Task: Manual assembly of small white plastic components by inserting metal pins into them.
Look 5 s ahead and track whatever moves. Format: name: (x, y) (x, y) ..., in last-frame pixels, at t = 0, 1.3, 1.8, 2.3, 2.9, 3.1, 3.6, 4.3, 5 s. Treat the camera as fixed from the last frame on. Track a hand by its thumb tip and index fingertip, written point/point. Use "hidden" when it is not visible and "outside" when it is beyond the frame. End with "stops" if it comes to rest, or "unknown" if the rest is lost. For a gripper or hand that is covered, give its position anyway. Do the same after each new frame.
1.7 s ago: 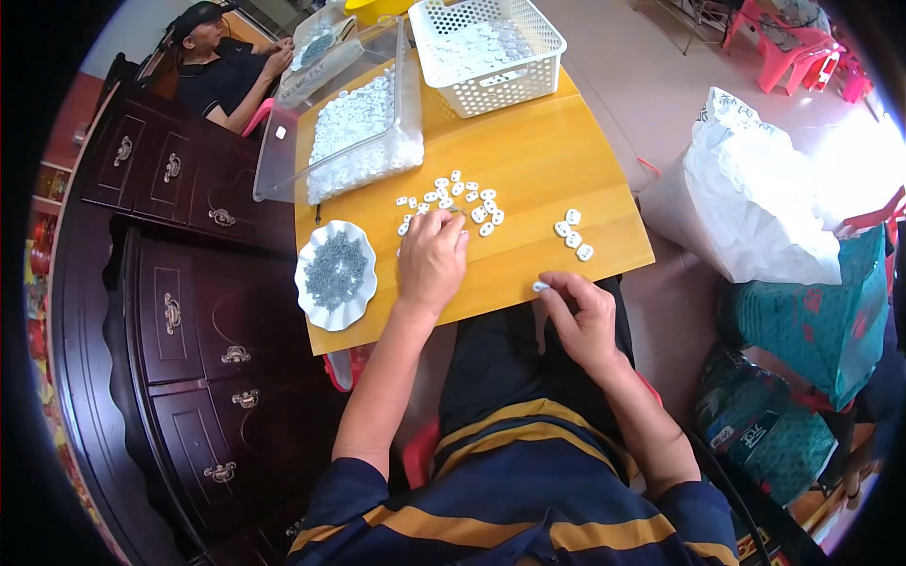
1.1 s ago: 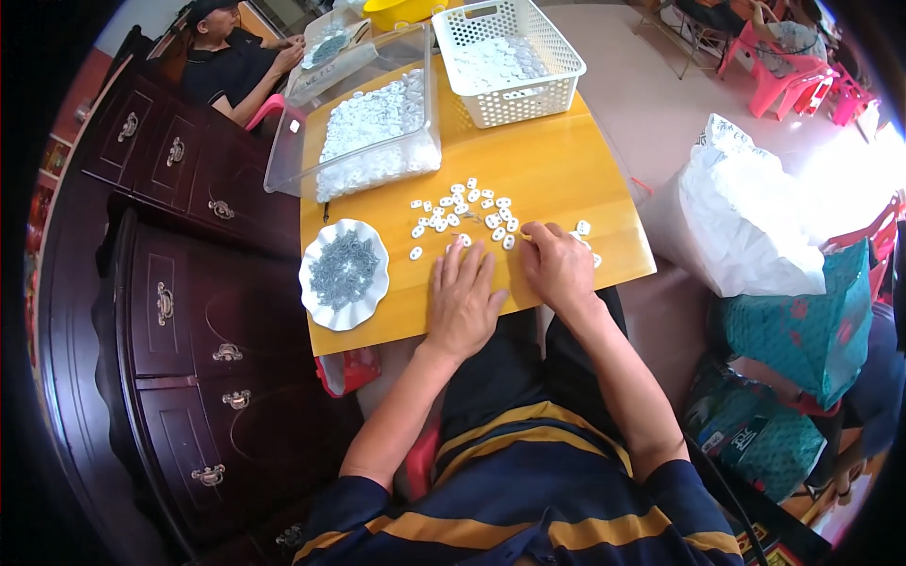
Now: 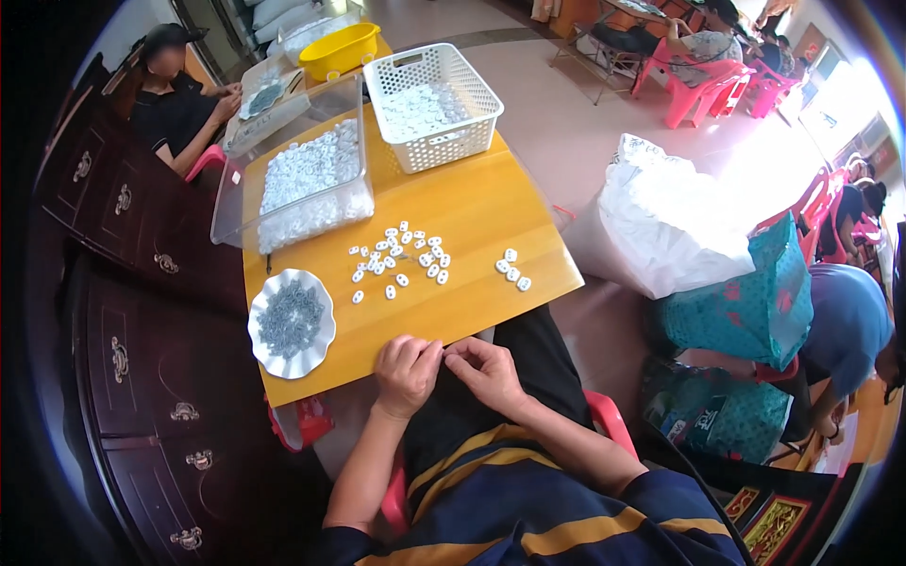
white oval plastic piece: hidden (498, 353) (485, 335) (485, 334) (483, 336) (485, 330) (495, 320) stops
white oval plastic piece: (442, 277) (442, 277) (442, 277) (442, 277) (442, 277) (442, 277) (442, 277) (443, 295) (475, 309)
left hand: (437, 352)/(438, 344) (498, 350)/(496, 347) (469, 328)/(469, 326) (476, 332)/(476, 331) (478, 336)/(476, 337) (479, 333)/(478, 330) (435, 290)/(434, 273) (433, 299)/(434, 288) (468, 311)/(469, 297)
right hand: (449, 358)/(449, 354) (497, 346)/(482, 353) (490, 332)/(485, 332) (490, 333)/(488, 331) (484, 338)/(484, 336) (485, 333)/(486, 331) (501, 317)/(499, 315) stops

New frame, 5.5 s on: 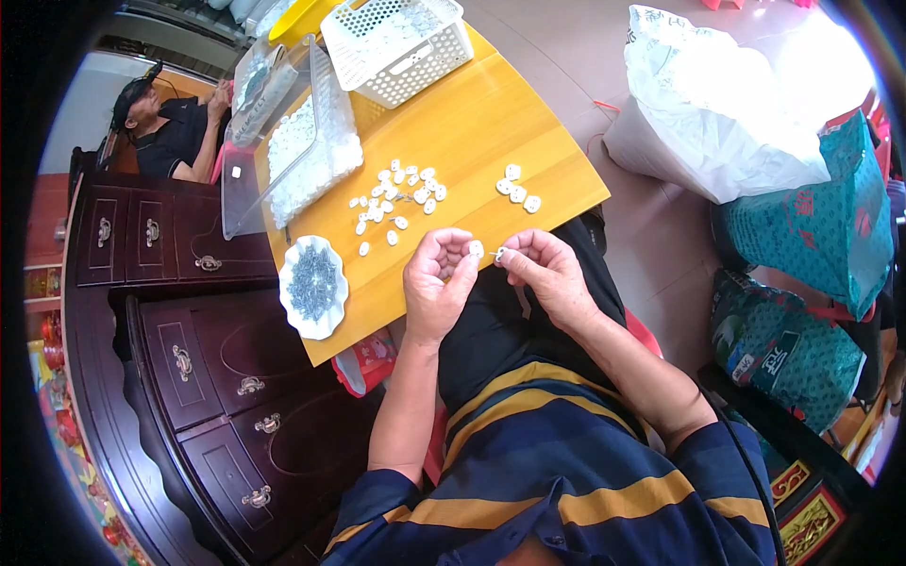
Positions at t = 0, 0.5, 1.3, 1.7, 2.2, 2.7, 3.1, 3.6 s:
white oval plastic piece: (476, 249) (482, 252) (487, 253) (492, 259) (497, 257) (500, 260) (501, 260) (510, 257)
left hand: (475, 254)/(470, 239) (478, 260)/(478, 241) (484, 259)/(484, 243) (487, 263)/(492, 247) (508, 270)/(502, 236) (507, 266)/(504, 242) (503, 263)/(504, 244) (515, 261)/(514, 238)

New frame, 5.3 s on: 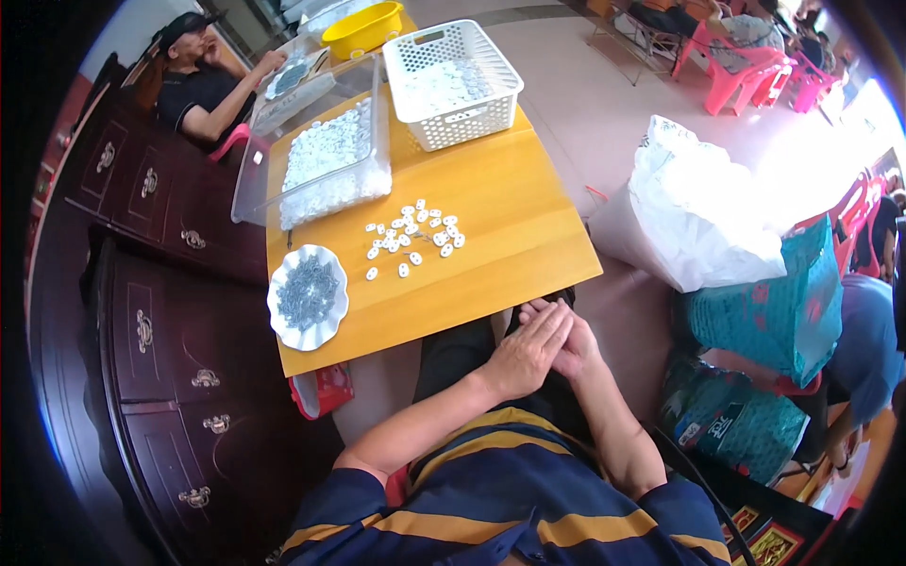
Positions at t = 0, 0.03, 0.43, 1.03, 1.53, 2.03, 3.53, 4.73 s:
left hand: (555, 347)/(565, 313) (555, 350)/(565, 318) (501, 351)/(506, 338) (500, 370)/(501, 365) (502, 370)/(503, 366) (511, 376)/(512, 373) (430, 286)/(423, 262) (427, 284)/(417, 259)
right hand: (560, 299)/(538, 299) (561, 303)/(539, 304) (542, 331)/(538, 351) (491, 34)/(482, 47) (425, 218)/(425, 193) (445, 268)/(434, 236) (458, 262)/(451, 254) (459, 282)/(458, 277)

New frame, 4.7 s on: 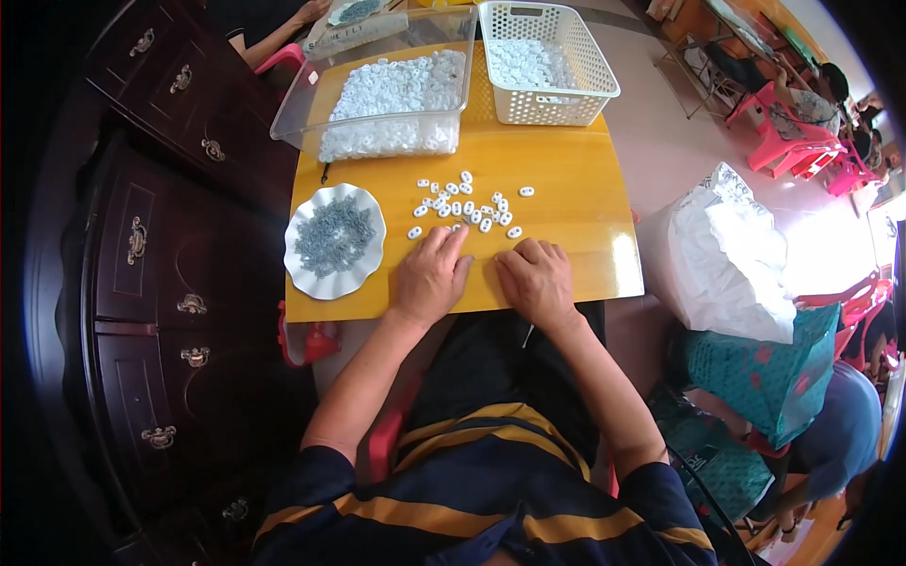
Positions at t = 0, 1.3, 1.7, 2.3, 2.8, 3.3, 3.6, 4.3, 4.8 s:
white oval plastic piece: hidden hidden (510, 256) (545, 297) (533, 321) (533, 322) (530, 321) (535, 319) (547, 319)
small metal pin: hidden hidden hidden hidden (525, 319) (527, 320) (528, 319) (530, 316) (543, 313)
left hand: (469, 258)/(466, 231) (467, 259)/(467, 237) (474, 301)/(472, 278) (472, 311)/(476, 308) (519, 321)/(521, 319) (522, 318)/(524, 318) (524, 319)/(525, 318) (523, 314)/(526, 305) (429, 238)/(430, 218)
right hand: (503, 265)/(504, 260) (500, 263)/(507, 260) (508, 264)/(519, 259) (551, 292)/(547, 292) (537, 323)/(538, 318) (538, 321)/(539, 317) (536, 322)/(535, 316) (539, 318)/(539, 314) (553, 317)/(551, 312)

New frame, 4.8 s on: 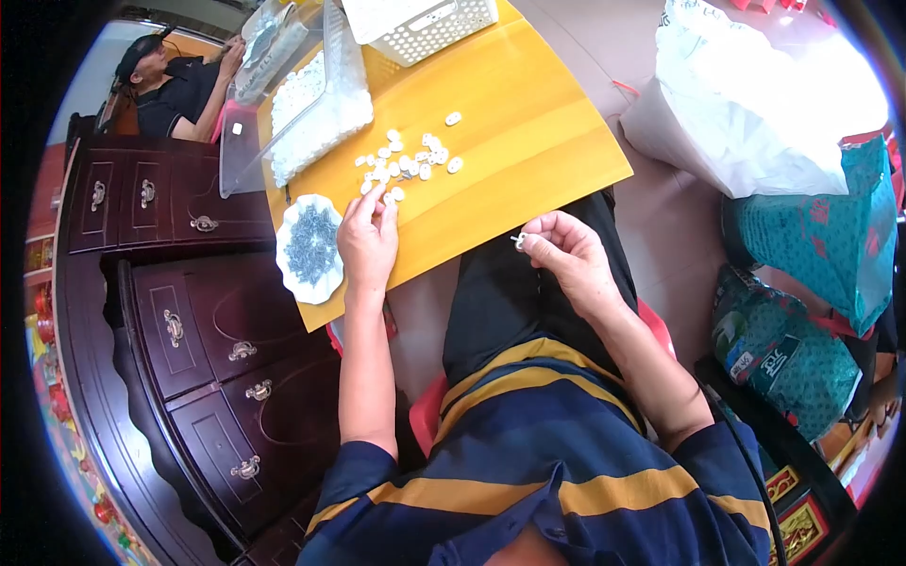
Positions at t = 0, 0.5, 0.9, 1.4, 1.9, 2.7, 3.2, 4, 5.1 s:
white oval plastic piece: (388, 198) (404, 196) (429, 207) (486, 226) (489, 230) (482, 225) (485, 223) (502, 229) (512, 236)
left hand: (388, 207)/(381, 189) (404, 201)/(398, 197) (429, 208)/(423, 210) (487, 231)/(493, 214) (494, 239)/(496, 213) (485, 226)/(485, 210) (489, 226)/(494, 209) (502, 242)/(501, 215) (512, 247)/(514, 226)

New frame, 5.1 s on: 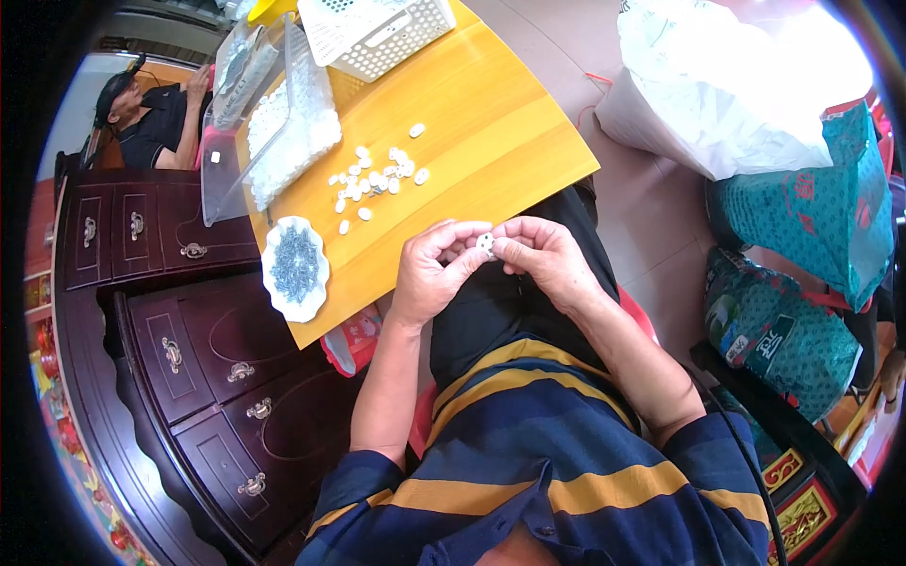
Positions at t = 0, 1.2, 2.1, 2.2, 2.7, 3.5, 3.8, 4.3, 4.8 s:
white oval plastic piece: (490, 248) (491, 246) (490, 251) (493, 247) (495, 142) (486, 138) stops
white oval plastic piece: (484, 242) (490, 246) (490, 251) (493, 247) (495, 142) (486, 138) stops
left hand: (485, 253)/(486, 231) (495, 251)/(495, 229) (492, 257)/(485, 233) (488, 257)/(480, 231) (390, 223)/(375, 198) (399, 223)/(389, 202) (396, 221)/(381, 196) (385, 216)/(382, 197) (385, 255)/(380, 249)
right hand: (496, 240)/(490, 239) (504, 234)/(495, 242) (500, 242)/(498, 247) (501, 239)/(501, 245) (506, 135)/(520, 126) (439, 183)/(434, 170) (439, 180)/(434, 170) (433, 186)/(435, 179) (464, 219)/(467, 217)

